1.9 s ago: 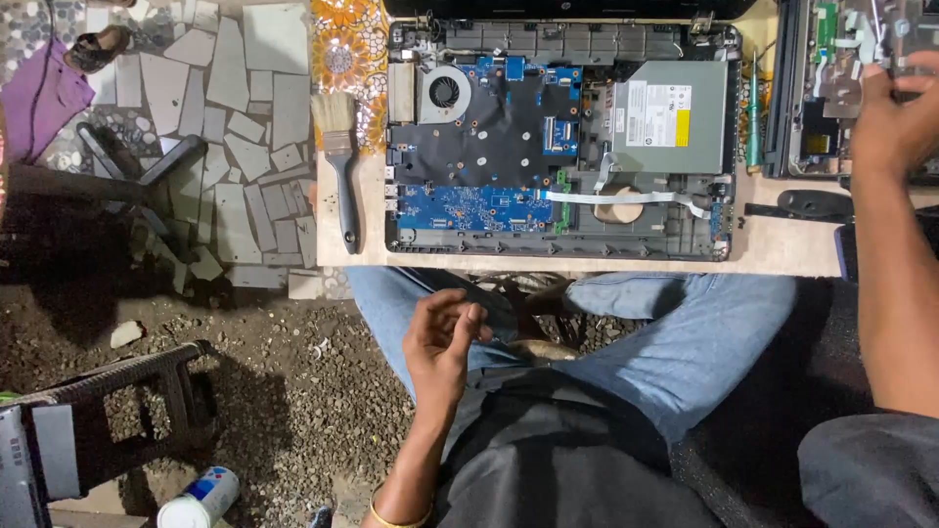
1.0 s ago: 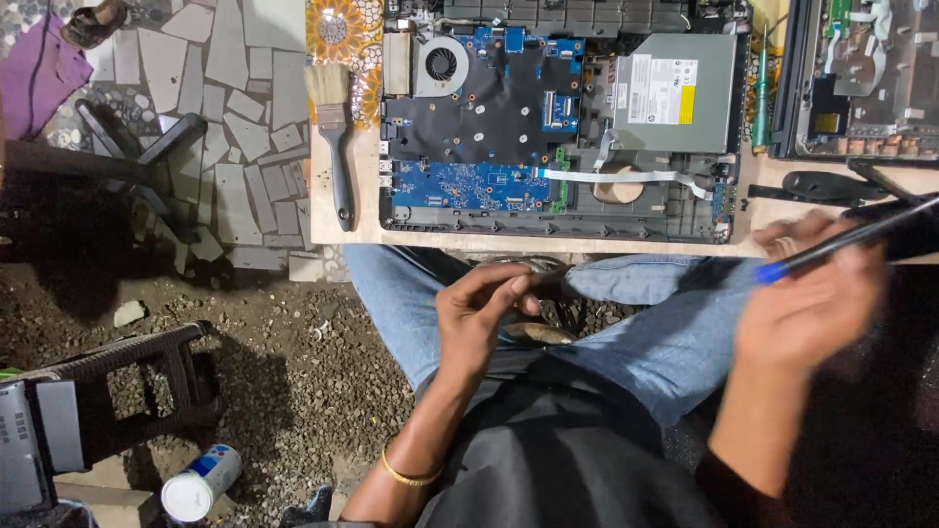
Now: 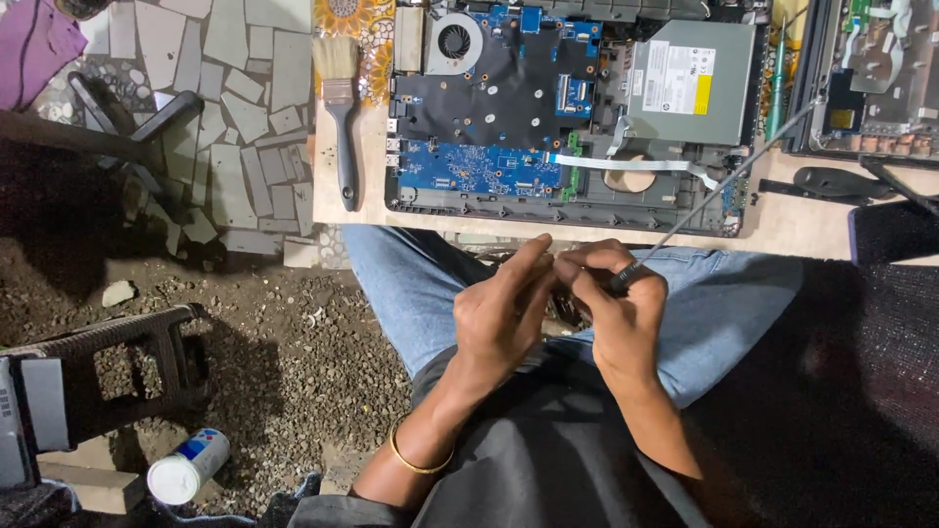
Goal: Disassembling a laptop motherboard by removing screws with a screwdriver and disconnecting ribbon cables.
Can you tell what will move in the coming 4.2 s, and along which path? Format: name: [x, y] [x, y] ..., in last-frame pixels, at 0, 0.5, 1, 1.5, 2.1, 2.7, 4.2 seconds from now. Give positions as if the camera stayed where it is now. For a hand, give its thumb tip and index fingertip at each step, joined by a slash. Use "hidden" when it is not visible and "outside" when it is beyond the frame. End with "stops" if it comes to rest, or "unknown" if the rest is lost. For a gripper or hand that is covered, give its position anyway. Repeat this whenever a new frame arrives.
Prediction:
long black screwdriver with blue cap: [663, 242] [651, 238] [643, 244] [524, 293] [526, 293] [537, 297] [474, 255]
left hand: [549, 269]/[547, 234] [542, 264]/[535, 233] [545, 268]/[546, 227] [478, 235]/[509, 197] [511, 327]/[526, 291] [516, 332]/[538, 293] [436, 300]/[438, 274]
right hand: [556, 267]/[567, 266] [554, 259]/[558, 252] [566, 256]/[565, 254] [568, 288]/[563, 278] [691, 190]/[687, 172] [677, 198]/[675, 186] [575, 189]/[561, 184]

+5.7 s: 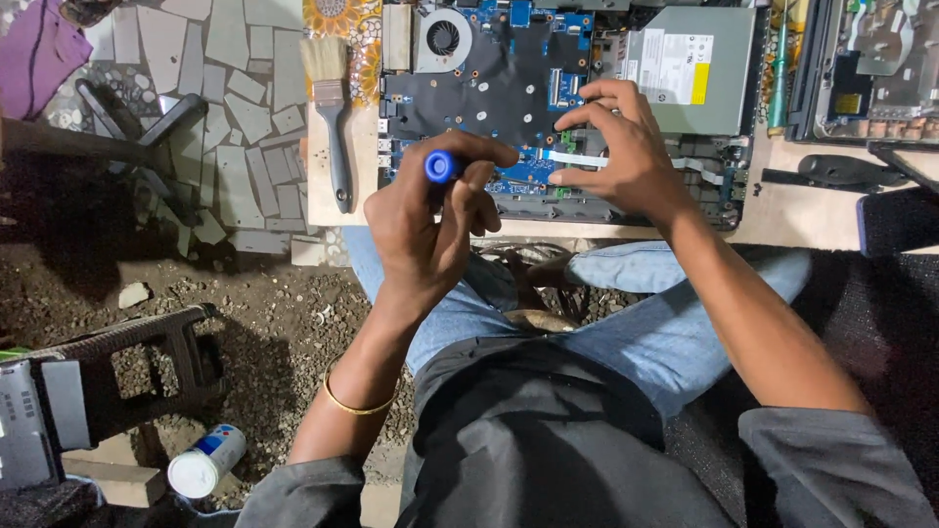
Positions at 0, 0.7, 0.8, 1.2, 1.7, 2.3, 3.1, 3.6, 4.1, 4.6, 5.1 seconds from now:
long black screwdriver with blue cap: [467, 169] [483, 164] [486, 164] [535, 165] [594, 139] [562, 112] [531, 66] [302, 130] [243, 157] [261, 80] [273, 73]
left hand: [478, 171]/[482, 152] [507, 167]/[513, 150] [511, 166]/[517, 148] [551, 176]/[562, 138] [585, 170]/[576, 134] [582, 131]/[562, 97] [548, 68]/[531, 39] [245, 132]/[229, 119] [180, 173]/[166, 169] [233, 86]/[212, 82] [243, 73]/[226, 70]
right hand: [554, 182]/[564, 134] [553, 179]/[563, 132] [553, 178]/[565, 131] [583, 169]/[575, 122] [553, 152]/[594, 118] [632, 125]/[641, 88] [576, 147]/[583, 132] [545, 102]/[555, 32] [507, 141]/[531, 47] [503, 144]/[506, 82] [508, 151]/[502, 82]

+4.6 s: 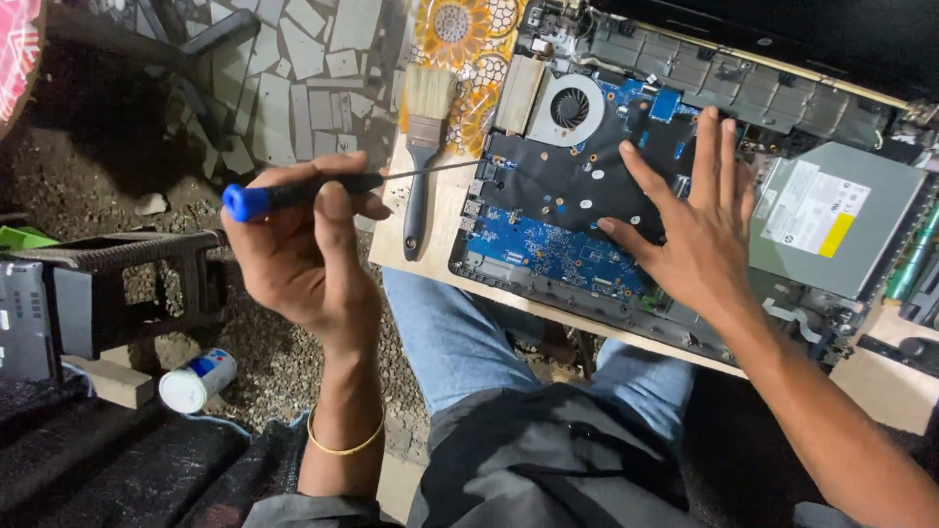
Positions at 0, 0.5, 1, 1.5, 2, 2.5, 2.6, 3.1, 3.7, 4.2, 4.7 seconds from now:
long black screwdriver with blue cap: [367, 180] [383, 170] [385, 182] [406, 265] [407, 260] [504, 335] [524, 338] [438, 253] [379, 130] [461, 85] [496, 87]
left hand: [331, 188]/[305, 174] [345, 168]/[324, 159] [343, 179]/[321, 170] [320, 271]/[311, 241] [329, 265]/[321, 241] [489, 373]/[456, 353] [516, 385]/[486, 373] [397, 275]/[377, 256] [344, 150]/[312, 137] [459, 100]/[429, 75] [503, 103]/[482, 67]
right hand: [600, 227]/[625, 151] [600, 230]/[620, 152] [601, 230]/[622, 151] [616, 239]/[588, 218] [609, 241]/[596, 248] [637, 219]/[614, 220] [639, 215]/[618, 220] [674, 173]/[584, 187] [538, 201]/[544, 155] [540, 198]/[544, 160] [546, 196]/[549, 160]

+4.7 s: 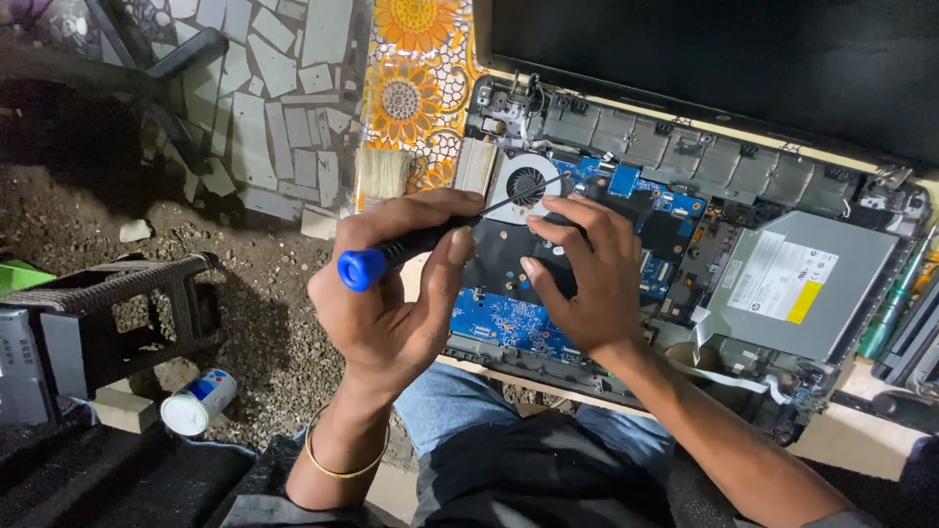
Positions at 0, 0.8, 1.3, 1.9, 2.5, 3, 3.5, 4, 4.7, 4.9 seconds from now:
long black screwdriver with blue cap: [452, 229] [575, 252] [651, 272] [603, 261] [710, 270] [723, 253] [836, 279] [868, 318] outside outside
left hand: [462, 239]/[432, 213] [567, 248]/[609, 199] [636, 252]/[673, 205] [613, 266]/[652, 240] [728, 293]/[787, 274] [733, 278]/[793, 251] [825, 283]/[914, 265] [852, 349]/[896, 352] [914, 347]/outside [938, 342]/outside
right hand: [528, 261]/[532, 223] [537, 273]/[553, 210] [547, 282]/[562, 272] [536, 266]/[544, 231] [543, 274]/[551, 228] [550, 265]/[551, 233] [534, 284]/[529, 258] [667, 381]/[648, 357] outside outside

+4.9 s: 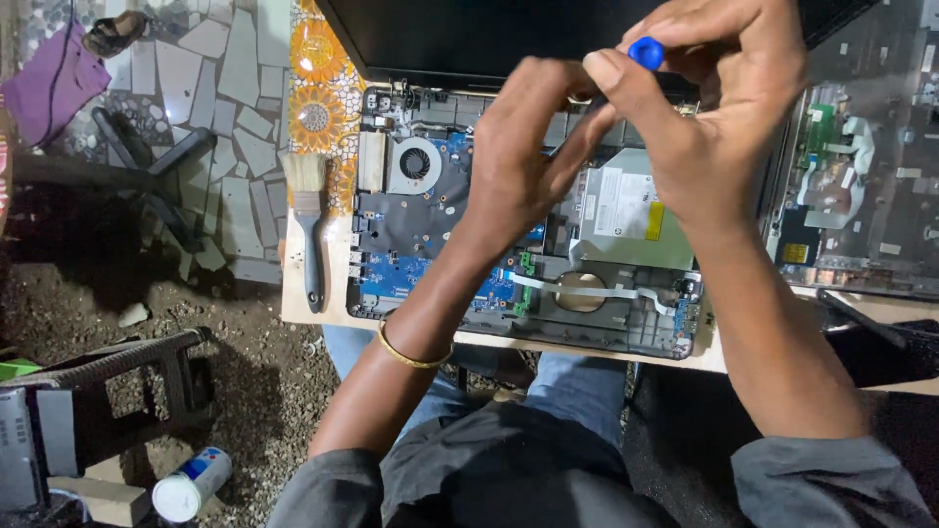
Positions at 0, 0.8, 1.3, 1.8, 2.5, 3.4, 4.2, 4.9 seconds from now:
long black screwdriver with blue cap: [616, 81] [603, 93] [556, 98] [521, 100] [249, 250] [241, 311] [246, 301] [230, 296]
left hand: [616, 114]/[600, 80] [606, 127]/[605, 79] [583, 108]/[582, 89] [550, 102]/[545, 86] [291, 244]/[266, 230] [272, 306]/[243, 294] [271, 295]/[252, 283] [250, 292]/[213, 291]
right hand: [603, 58]/[675, 32] [583, 91]/[620, 61] [632, 100]/[635, 93] [552, 171]/[550, 152] [483, 214]/[565, 131] [500, 200]/[577, 132] [500, 200]/[577, 128] [504, 196]/[574, 123]

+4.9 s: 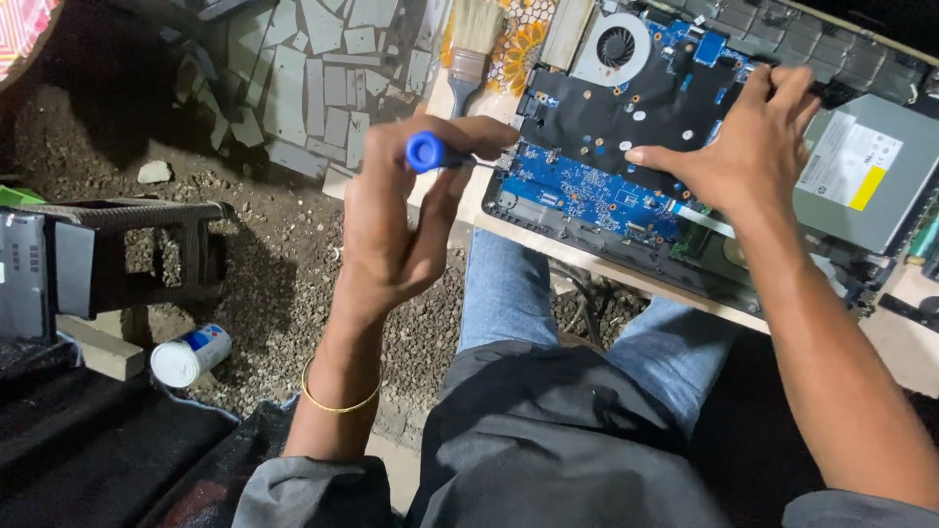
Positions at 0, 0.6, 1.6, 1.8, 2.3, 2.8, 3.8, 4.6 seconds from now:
long black screwdriver with blue cap: [458, 158] [505, 158] [486, 125] [477, 146] [471, 117] [465, 155] [455, 170] [494, 162]
left hand: [467, 162]/[459, 142] [514, 175]/[521, 153] [496, 168]/[480, 91] [489, 185]/[500, 141] [502, 163]/[475, 87] [476, 185]/[491, 151] [485, 192]/[485, 177] [521, 161]/[493, 146]
right hand: [640, 149]/[753, 85] [449, 159]/[447, 147] [444, 148]/[491, 135] [460, 179]/[438, 139] [442, 136]/[487, 113] [458, 193]/[422, 135] [441, 227]/[412, 163] [494, 148]/[502, 146]

